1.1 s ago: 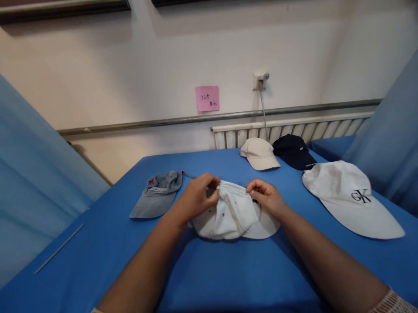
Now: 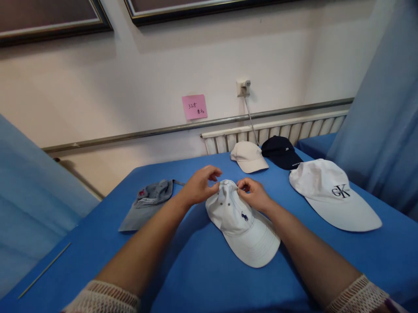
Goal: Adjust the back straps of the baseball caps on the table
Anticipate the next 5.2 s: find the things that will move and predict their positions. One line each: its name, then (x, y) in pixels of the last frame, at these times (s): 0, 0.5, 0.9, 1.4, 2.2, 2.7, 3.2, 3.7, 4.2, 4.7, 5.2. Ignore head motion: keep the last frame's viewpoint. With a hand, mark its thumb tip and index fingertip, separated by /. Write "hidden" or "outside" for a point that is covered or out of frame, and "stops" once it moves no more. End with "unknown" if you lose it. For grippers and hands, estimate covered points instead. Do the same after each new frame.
white cap with polo logo: (242, 223) (235, 221) (236, 221) (231, 228) (227, 228) (227, 229) stops
left hand: (219, 187)/(223, 181) (203, 199)/(204, 201) (204, 197)/(206, 200) (214, 208)/(208, 207) (207, 199)/(203, 206) (205, 200)/(202, 200) (211, 203)/(210, 191) (219, 202)/(216, 196) (207, 199)/(210, 201) (205, 198)/(205, 200) (205, 198)/(205, 201)
right hand: (238, 191)/(239, 190) (239, 190)/(236, 188) (236, 193)/(234, 193) (236, 191)/(239, 197) (237, 188)/(240, 193) (231, 195)/(234, 200) (231, 195)/(233, 201) (230, 195)/(231, 202) (231, 193)/(232, 198) (235, 191)/(236, 197) (229, 203)/(234, 203)

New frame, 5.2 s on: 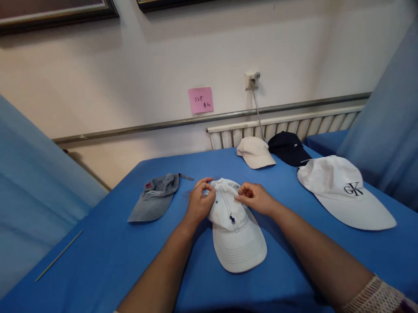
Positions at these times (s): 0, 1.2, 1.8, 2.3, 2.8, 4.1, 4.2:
white cap with polo logo: (234, 223) (291, 189) (294, 192) stops
gray denim cap: (155, 197) (155, 197) (155, 197) (155, 197) (155, 197) (213, 188) (209, 184)
left hand: (213, 191)/(213, 194) (259, 192)/(255, 184) (262, 197)/(264, 188) (261, 196)/(263, 188) (232, 200)/(234, 191) (202, 199)/(209, 200) (193, 195)/(199, 193)
right hand: (237, 196)/(242, 197) (299, 165)/(303, 172) (308, 167)/(312, 176) (332, 164)/(324, 172) (226, 185)/(227, 191) (246, 181)/(247, 177) (244, 183)/(246, 179)

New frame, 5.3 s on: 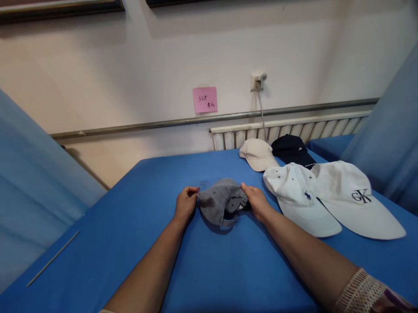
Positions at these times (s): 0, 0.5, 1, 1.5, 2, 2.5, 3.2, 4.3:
left hand: (198, 193)/(197, 190) (233, 212)/(234, 199) (228, 208)/(227, 196) (235, 224)/(237, 221) (234, 211)/(235, 206) (236, 213)/(240, 210) (227, 203)/(229, 204) (233, 217)/(238, 212)
right hand: (241, 183)/(239, 194) (242, 184)/(245, 194) (241, 190)/(241, 192) (240, 191)/(241, 192) (234, 196)/(234, 193) (234, 198)/(234, 195) (230, 203)/(228, 202) (242, 185)/(243, 182)

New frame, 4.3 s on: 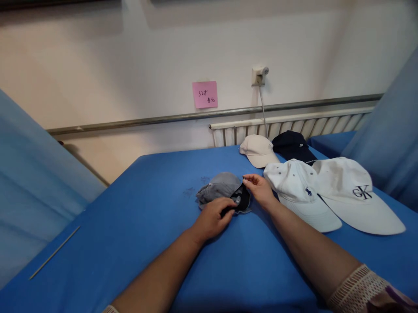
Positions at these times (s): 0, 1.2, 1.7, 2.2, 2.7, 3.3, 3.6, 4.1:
left hand: (233, 212)/(238, 207) (225, 196)/(223, 201) (226, 198)/(224, 205) (227, 197)/(225, 200) (231, 207)/(229, 195) (228, 206)/(228, 202) (227, 204)/(226, 200) (227, 203)/(226, 199)
right hand: (242, 181)/(243, 178) (230, 199)/(227, 193) (228, 203)/(225, 197) (228, 204)/(225, 197) (231, 197)/(230, 195) (237, 194)/(236, 191) (240, 194)/(238, 191) (237, 194)/(235, 189)

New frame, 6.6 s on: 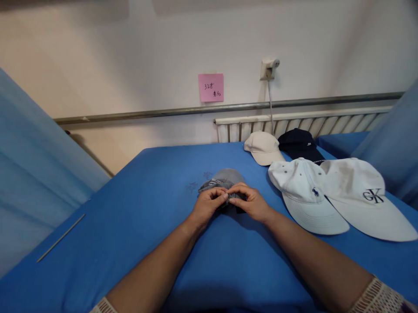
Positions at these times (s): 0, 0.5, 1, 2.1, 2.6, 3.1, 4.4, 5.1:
left hand: (230, 194)/(227, 201) (230, 196)/(225, 201) (231, 196)/(227, 195) (229, 200)/(230, 196) (234, 203)/(234, 196) (233, 203)/(234, 193) (233, 204)/(233, 197) (235, 207)/(235, 199)
right hand: (230, 200)/(226, 194) (231, 199)/(228, 191) (230, 199)/(234, 193) (240, 193)/(241, 197) (237, 194)/(238, 198) (235, 194)/(233, 192) (235, 193)/(240, 197) (238, 196)/(241, 199)

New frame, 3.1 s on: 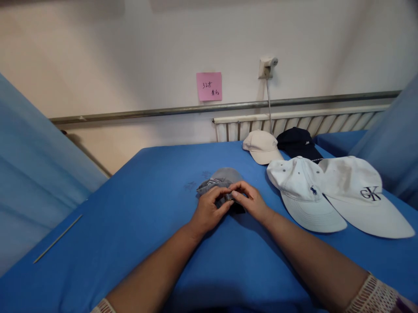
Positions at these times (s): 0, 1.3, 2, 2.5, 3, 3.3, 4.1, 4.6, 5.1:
left hand: (232, 202)/(232, 193) (231, 204)/(231, 197) (234, 206)/(233, 199) (231, 203)/(231, 197) (231, 202)/(232, 197) (231, 202)/(232, 193) (229, 202)/(230, 193) (224, 197)/(225, 188) (220, 193)/(224, 190)
right hand: (233, 194)/(231, 191) (234, 193)/(238, 196) (236, 196)/(240, 198) (235, 195)/(239, 198) (234, 190)/(237, 194) (234, 189)/(235, 190) (230, 197)/(233, 201) stops

